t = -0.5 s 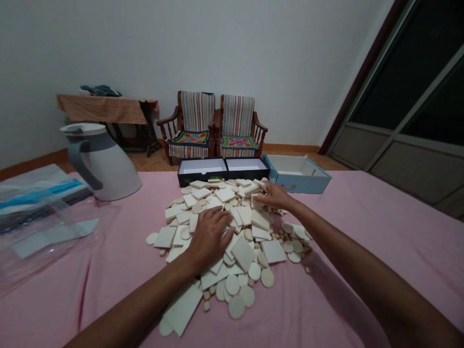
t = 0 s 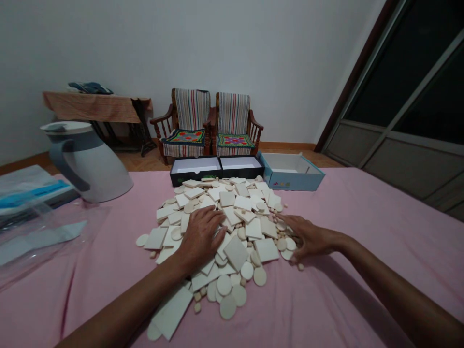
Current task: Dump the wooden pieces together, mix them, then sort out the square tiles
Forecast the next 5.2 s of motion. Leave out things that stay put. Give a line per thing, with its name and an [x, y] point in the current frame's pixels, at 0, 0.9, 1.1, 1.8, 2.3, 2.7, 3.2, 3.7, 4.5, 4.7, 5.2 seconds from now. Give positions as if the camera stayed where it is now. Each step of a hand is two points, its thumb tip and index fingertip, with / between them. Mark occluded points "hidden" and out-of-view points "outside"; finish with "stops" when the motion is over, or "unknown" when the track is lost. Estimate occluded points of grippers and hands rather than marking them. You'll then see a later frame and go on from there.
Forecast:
pile of wooden pieces: [219, 231] [218, 230] [219, 229] [218, 229] [221, 231] [221, 230] [218, 230] [222, 231] [225, 230] [229, 230] [223, 229]
round wooden disc: hidden hidden hidden hidden hidden hidden [340, 239] [341, 241] [343, 246] [325, 237] [292, 231]
left hand: [224, 228]/[228, 219] [222, 228]/[228, 218] [222, 228]/[228, 218] [222, 228]/[228, 218] [223, 228]/[228, 218] [224, 227]/[228, 218] [224, 227]/[229, 218] [223, 227]/[228, 218] [229, 224]/[231, 213] [251, 233]/[254, 222] [298, 259]/[289, 239]
right hand: [291, 257]/[274, 215] [282, 220]/[283, 221] [283, 210]/[284, 212] [269, 189]/[272, 192] [270, 193]/[270, 192] [280, 198]/[279, 199] [277, 214]/[274, 205] [272, 199]/[271, 195] [347, 250]/[341, 246] [330, 243]/[323, 237] [310, 262]/[287, 218]

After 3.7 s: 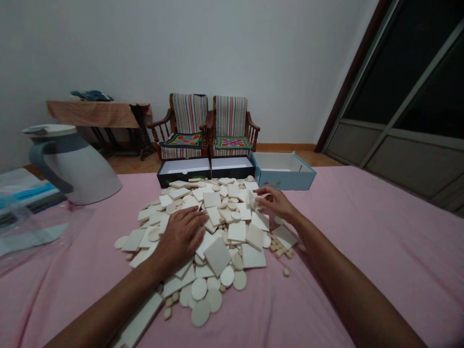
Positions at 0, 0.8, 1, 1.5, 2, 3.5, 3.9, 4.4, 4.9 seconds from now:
round wooden disc: [332, 243] [334, 248] [313, 239] [279, 233] [284, 233] hidden hidden hidden hidden
round wooden disc: hidden [309, 254] [309, 254] [309, 254] [309, 254] [307, 258] [289, 237] [275, 239] hidden
left hand: [203, 229]/[210, 219] [208, 226]/[212, 214] [229, 234]/[233, 223] [282, 262]/[274, 241] [275, 235]/[277, 231] [205, 222]/[207, 218] [204, 228]/[207, 228] [203, 231]/[207, 230] [202, 232]/[207, 233]
right hand: [259, 199]/[258, 195] [338, 253]/[331, 248] [318, 244]/[311, 238] [296, 265]/[275, 219] [291, 251]/[282, 229] [314, 267]/[309, 250] [293, 248]/[288, 236] [274, 245]/[269, 236] [272, 221]/[273, 227]

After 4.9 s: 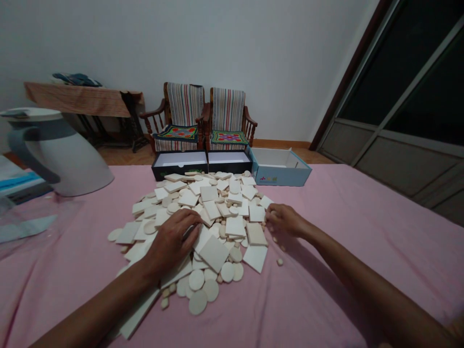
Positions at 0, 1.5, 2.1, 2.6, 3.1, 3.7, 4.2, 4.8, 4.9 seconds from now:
square wooden tile: hidden hidden [251, 192] [252, 192] [274, 193] [298, 192] stops
square wooden tile: hidden hidden hidden hidden [256, 192] [273, 181] [274, 187] [284, 191] [286, 192]
right hand: [268, 215]/[268, 220] [251, 212]/[244, 193] [261, 193]/[257, 183] [256, 194]/[253, 185] [279, 183]/[277, 179] [271, 186]/[276, 179] [272, 192]/[266, 193] [273, 188]/[270, 184] [263, 188]/[258, 181]

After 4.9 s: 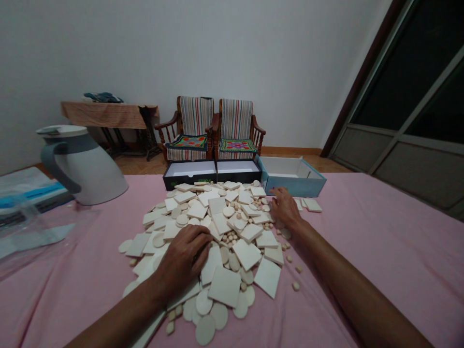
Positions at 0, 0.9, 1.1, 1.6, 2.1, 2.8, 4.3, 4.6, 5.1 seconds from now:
square wooden tile: [258, 192] [293, 200] stops
left hand: [209, 246]/[214, 244] [208, 245]/[215, 244] [208, 246]/[214, 244] [209, 245]/[215, 244] [181, 217]/[183, 210] [187, 220]/[178, 204] [185, 220]/[181, 208] stops
right hand: [275, 199]/[268, 192] [293, 200]/[291, 190] [273, 208]/[271, 201] [266, 210]/[263, 206] [253, 198]/[253, 199] [229, 190]/[228, 193] [267, 225]/[264, 221] [277, 217]/[277, 217] [215, 200]/[216, 201]

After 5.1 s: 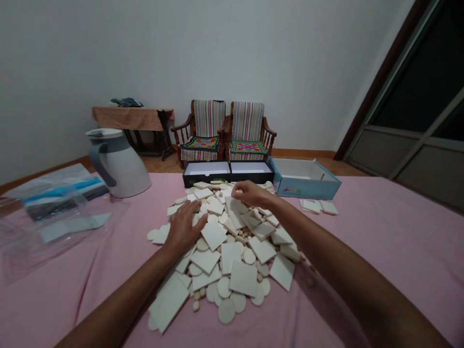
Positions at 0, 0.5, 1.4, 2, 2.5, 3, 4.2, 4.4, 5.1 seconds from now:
left hand: [205, 215]/[201, 204] [205, 215]/[200, 200] [206, 215]/[203, 204] [206, 215]/[202, 205] [205, 215]/[200, 202] [205, 216]/[195, 194] [205, 213]/[196, 197] stops
right hand: [233, 197]/[234, 198] [240, 188]/[239, 189] [279, 223]/[276, 213] [289, 223]/[286, 220] [271, 200]/[272, 198] [206, 195]/[204, 192] [303, 247]/[291, 236] [304, 244]/[292, 235] [221, 200]/[212, 191]

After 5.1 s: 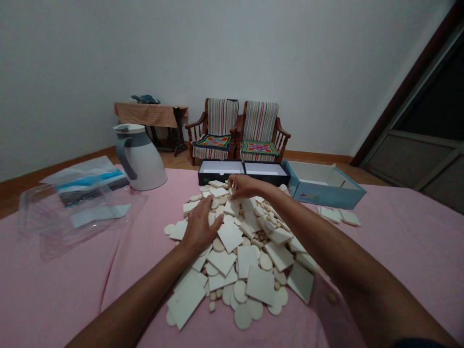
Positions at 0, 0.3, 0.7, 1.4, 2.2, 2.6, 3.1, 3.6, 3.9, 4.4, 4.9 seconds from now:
square wooden tile: hidden hidden [249, 204] [249, 204] [249, 204] [249, 204] [254, 203] [333, 209] [345, 212] [345, 212] hidden
square wooden tile: hidden hidden hidden hidden hidden hidden hidden [282, 212] [282, 212] [280, 209] [290, 218]
right hand: [237, 199]/[228, 190] [246, 195]/[237, 185] [324, 261]/[318, 252] [333, 277]/[329, 274] [230, 189]/[228, 184] [269, 201]/[261, 194] [260, 202]/[257, 199] [342, 203]/[339, 201] [286, 212]/[290, 205] [285, 220]/[279, 199] [314, 206]/[317, 197]

